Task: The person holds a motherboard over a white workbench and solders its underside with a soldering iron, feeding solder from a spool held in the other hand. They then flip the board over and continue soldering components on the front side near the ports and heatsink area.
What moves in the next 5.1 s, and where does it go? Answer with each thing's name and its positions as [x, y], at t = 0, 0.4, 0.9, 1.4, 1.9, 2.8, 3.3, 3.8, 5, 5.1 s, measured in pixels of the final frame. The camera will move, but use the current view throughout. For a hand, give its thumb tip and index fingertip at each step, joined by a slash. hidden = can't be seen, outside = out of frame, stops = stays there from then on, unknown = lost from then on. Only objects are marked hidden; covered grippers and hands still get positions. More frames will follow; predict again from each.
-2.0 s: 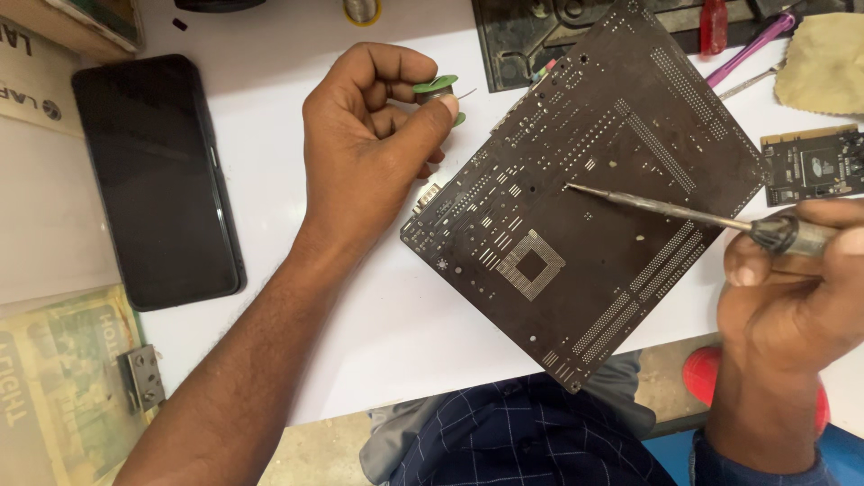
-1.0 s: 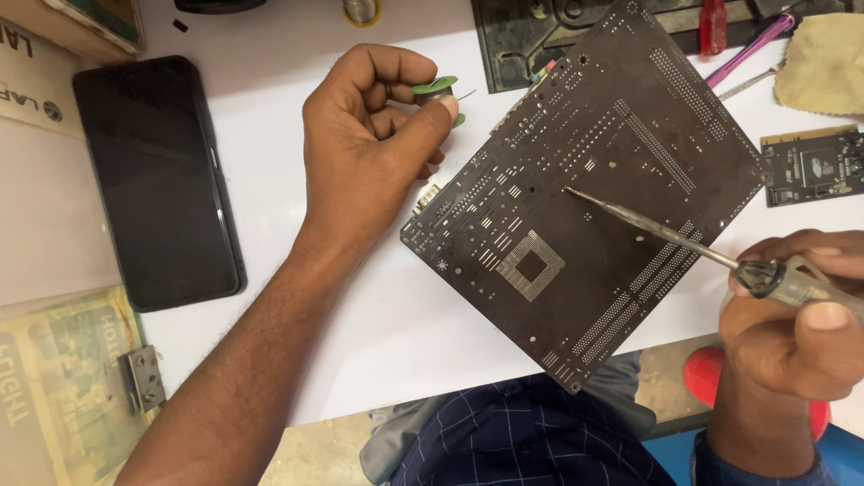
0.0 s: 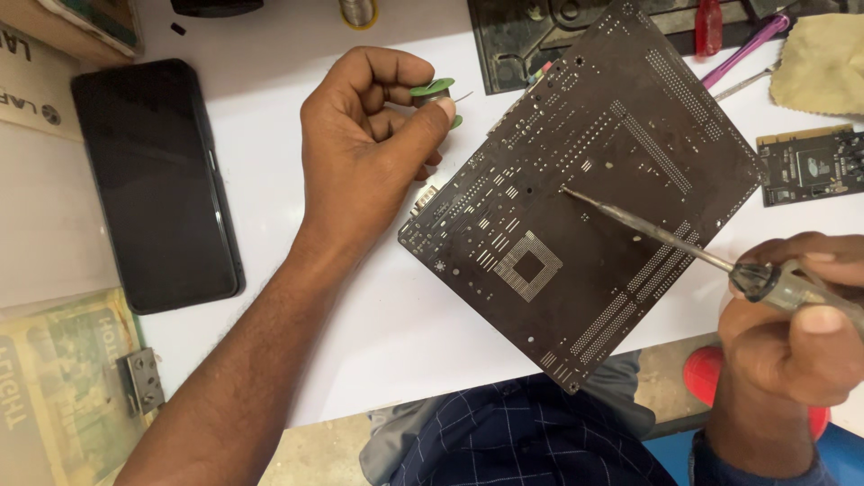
soldering iron: [749, 278] [747, 281] [743, 280] [746, 284] [748, 277] [728, 321] [737, 332] [790, 327] [775, 260] [766, 255]
green solder wire spool: [436, 103] [436, 104] [435, 104] [435, 106] [433, 108] [367, 116] [379, 108] stops
left hand: [439, 103]/[425, 78] [441, 103]/[423, 80] [438, 106]/[423, 82] [436, 106]/[422, 82] [434, 109]/[420, 79] [396, 77]/[390, 99] [427, 83]/[412, 100] [433, 88]/[417, 104] stops
right hand: [823, 306]/[791, 270] [815, 312]/[808, 278] [817, 303]/[802, 277] [811, 310]/[807, 290] [803, 298]/[807, 282] [794, 347]/[780, 314] [805, 359]/[792, 322] [852, 365]/[835, 331] [819, 239]/[807, 247] [805, 236]/[799, 242]

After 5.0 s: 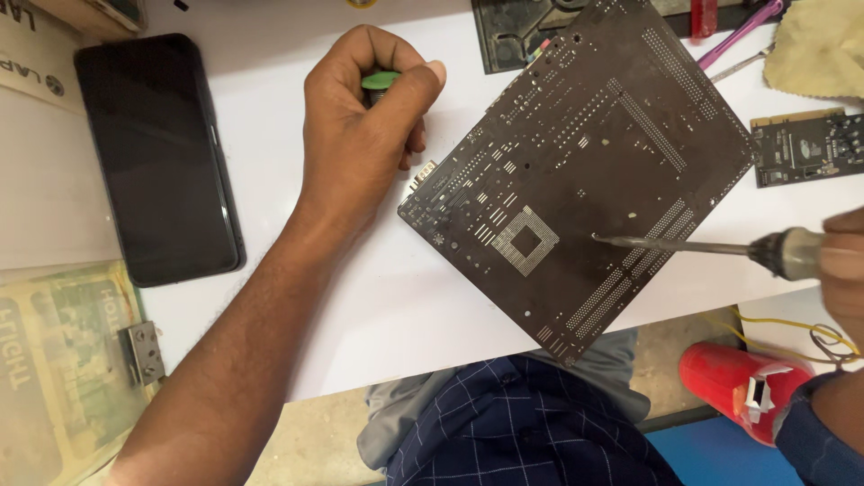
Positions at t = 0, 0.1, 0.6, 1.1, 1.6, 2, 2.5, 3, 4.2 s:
soldering iron: [769, 251] [761, 247] [742, 235] [755, 259] [840, 220] [831, 217] [807, 274] [797, 282] [791, 293]
green solder wire spool: [382, 89] [383, 90] [432, 125] [437, 138] [442, 141] [437, 140] [426, 136] hidden [425, 136]
left hand: [435, 69]/[416, 83] [435, 71]/[416, 84] [500, 158]/[456, 126] [515, 185]/[446, 161] [519, 185]/[452, 164] [516, 186]/[446, 163] [501, 168]/[435, 165] unknown
right hand: [812, 230]/[801, 238] [799, 227]/[792, 234] [823, 200]/[807, 209] outside/[844, 258] outside outside outside/[856, 324] outside/[847, 329] [863, 329]/[842, 338]

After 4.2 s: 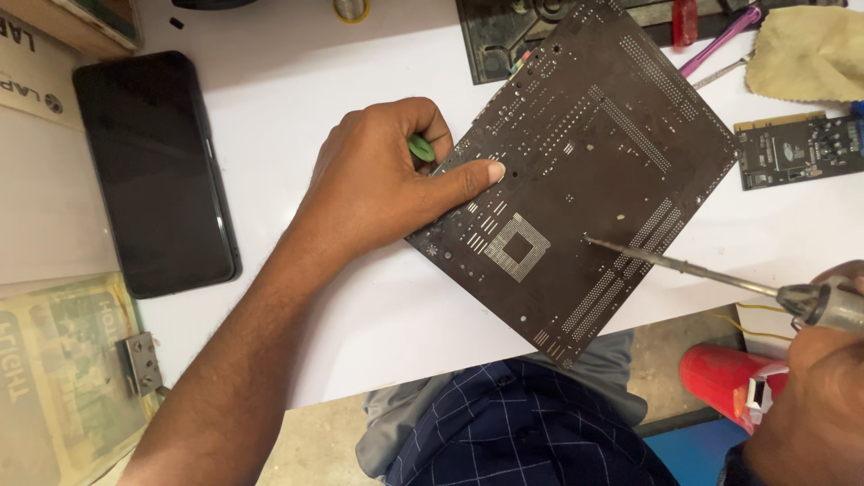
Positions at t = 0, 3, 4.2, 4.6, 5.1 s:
computer motherboard: [566, 180] [515, 154] [532, 184] stops
soldering iron: [787, 296] hidden [771, 197] [763, 159] [799, 185]
green solder wire spool: [419, 149] hidden [326, 58] [403, 70] [453, 88]
left hand: [493, 180]/[428, 177] [478, 300]/[488, 295] [359, 56]/[355, 18] [426, 88]/[412, 29] [463, 109]/[456, 52]

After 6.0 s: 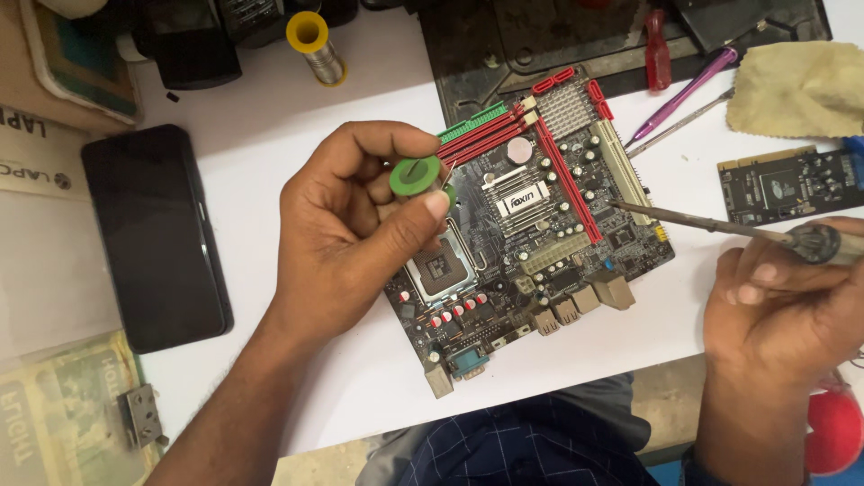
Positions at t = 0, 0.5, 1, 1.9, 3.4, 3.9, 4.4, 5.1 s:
soldering iron: [799, 242] [810, 233] [769, 254] [749, 252] [802, 274] [762, 278] [743, 276] [730, 275]
green solder wire spool: [419, 181] [461, 210] [484, 225] [489, 229] [456, 215] [461, 216] [462, 217] [456, 223]
left hand: [438, 201]/[429, 146] [468, 237]/[469, 178] [487, 252]/[492, 196] [487, 258]/[495, 199] [471, 242]/[470, 191] [474, 239]/[476, 195] [475, 243]/[474, 200] [471, 250]/[470, 204]
right hand: outside/[803, 264] outside/[806, 269] [861, 283]/[783, 270] [848, 276]/[767, 271] outside/[819, 305] [805, 322]/[811, 290] [775, 311]/[791, 287] [764, 297]/[790, 267]

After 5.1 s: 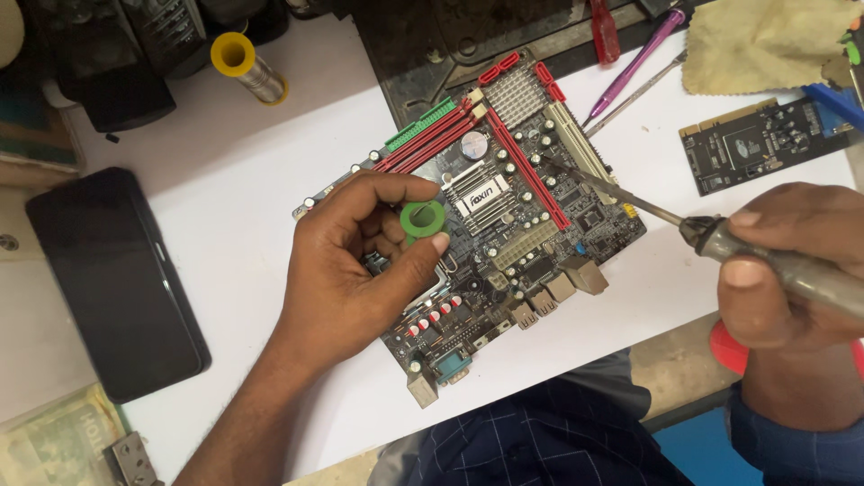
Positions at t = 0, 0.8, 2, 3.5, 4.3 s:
right hand: [741, 253]/[764, 219] [724, 246]/[746, 215] [720, 262]/[741, 230] [732, 251]/[755, 216] [726, 252]/[746, 220]

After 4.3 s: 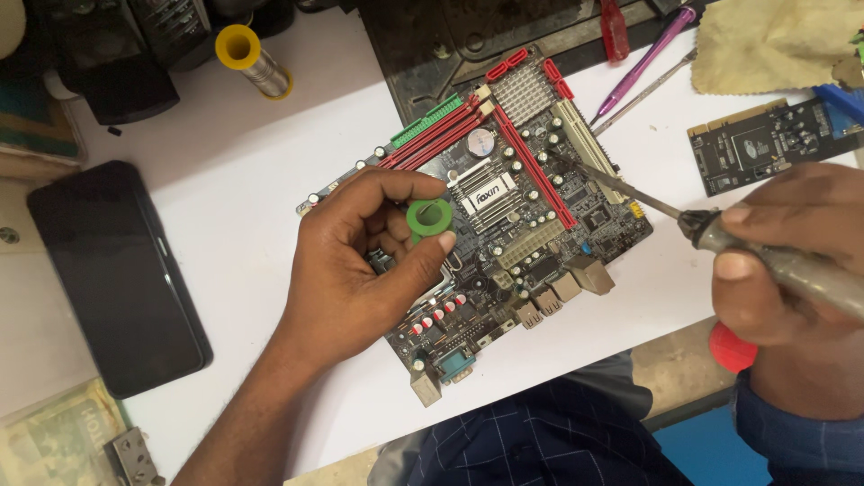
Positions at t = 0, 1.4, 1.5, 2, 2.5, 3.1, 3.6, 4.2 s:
soldering iron: [706, 228] [732, 208] [726, 208] [723, 206] [779, 187] [737, 204] [726, 207] [775, 184]
right hand: [733, 249]/[753, 216] [755, 224]/[772, 214] [755, 225]/[772, 215] [768, 221]/[772, 204] [853, 201]/[803, 195] [792, 218]/[777, 205] [777, 221]/[769, 203] outside/[811, 198]

